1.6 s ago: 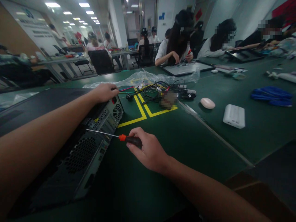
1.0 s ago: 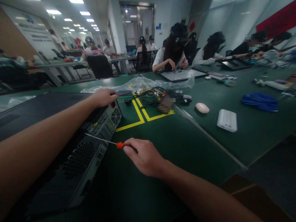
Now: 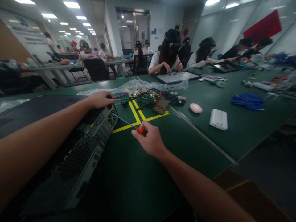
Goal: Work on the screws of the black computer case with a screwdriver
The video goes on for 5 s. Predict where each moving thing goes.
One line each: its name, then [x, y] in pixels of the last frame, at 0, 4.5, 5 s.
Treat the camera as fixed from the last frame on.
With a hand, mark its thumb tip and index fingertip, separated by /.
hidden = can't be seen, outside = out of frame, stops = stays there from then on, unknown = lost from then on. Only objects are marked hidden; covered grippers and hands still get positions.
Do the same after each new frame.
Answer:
orange and black screwdriver: [135, 127] [142, 122] [138, 125]
right hand: [131, 132]/[140, 134] [137, 125]/[142, 127] [135, 132]/[140, 129]

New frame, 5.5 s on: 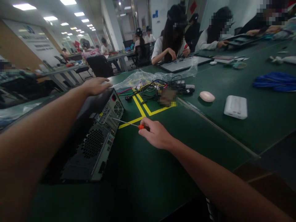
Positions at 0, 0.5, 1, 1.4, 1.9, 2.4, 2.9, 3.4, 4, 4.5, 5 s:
orange and black screwdriver: [136, 126] [134, 127] [128, 135] [126, 135] [124, 135] stops
left hand: [115, 83]/[110, 82] [115, 89]/[112, 94] [119, 95]/[120, 95] [118, 94]/[120, 93] stops
right hand: [139, 131]/[142, 131] [137, 133]/[139, 132] [130, 141]/[133, 139] [127, 141]/[129, 140] [125, 141]/[127, 141] [124, 141]/[126, 140] [123, 140]/[126, 138] [122, 144]/[124, 138] [123, 141]/[125, 138] stops

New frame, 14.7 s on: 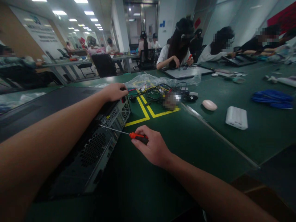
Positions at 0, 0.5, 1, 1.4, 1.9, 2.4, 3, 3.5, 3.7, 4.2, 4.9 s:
left hand: [127, 93]/[127, 93] [126, 91]/[125, 92] [126, 91]/[125, 92] [125, 91]/[125, 91] [127, 92]/[126, 92] [127, 93]/[127, 93] [124, 93]/[122, 94] [123, 92]/[119, 92] [126, 93]/[120, 93] [123, 92]/[122, 90] [129, 96]/[130, 90]
right hand: [132, 140]/[134, 137] [130, 140]/[133, 137] [129, 140]/[132, 137] [129, 138]/[131, 140] [129, 142]/[133, 138] [130, 142]/[132, 138] [127, 137]/[127, 135] [127, 142]/[127, 136] [127, 144]/[127, 138] [130, 142]/[131, 138] [135, 136]/[135, 136]

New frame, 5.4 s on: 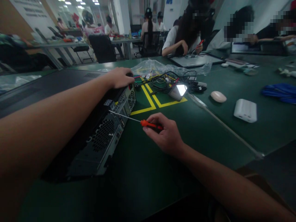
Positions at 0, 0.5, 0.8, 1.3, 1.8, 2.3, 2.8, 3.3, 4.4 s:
right hand: [143, 128]/[146, 125] [141, 124]/[140, 124] [141, 130]/[142, 125] [141, 128]/[143, 125] [142, 127]/[141, 127] [143, 134]/[143, 127] [143, 133]/[143, 127] [142, 134]/[144, 127] [143, 128]/[145, 125]

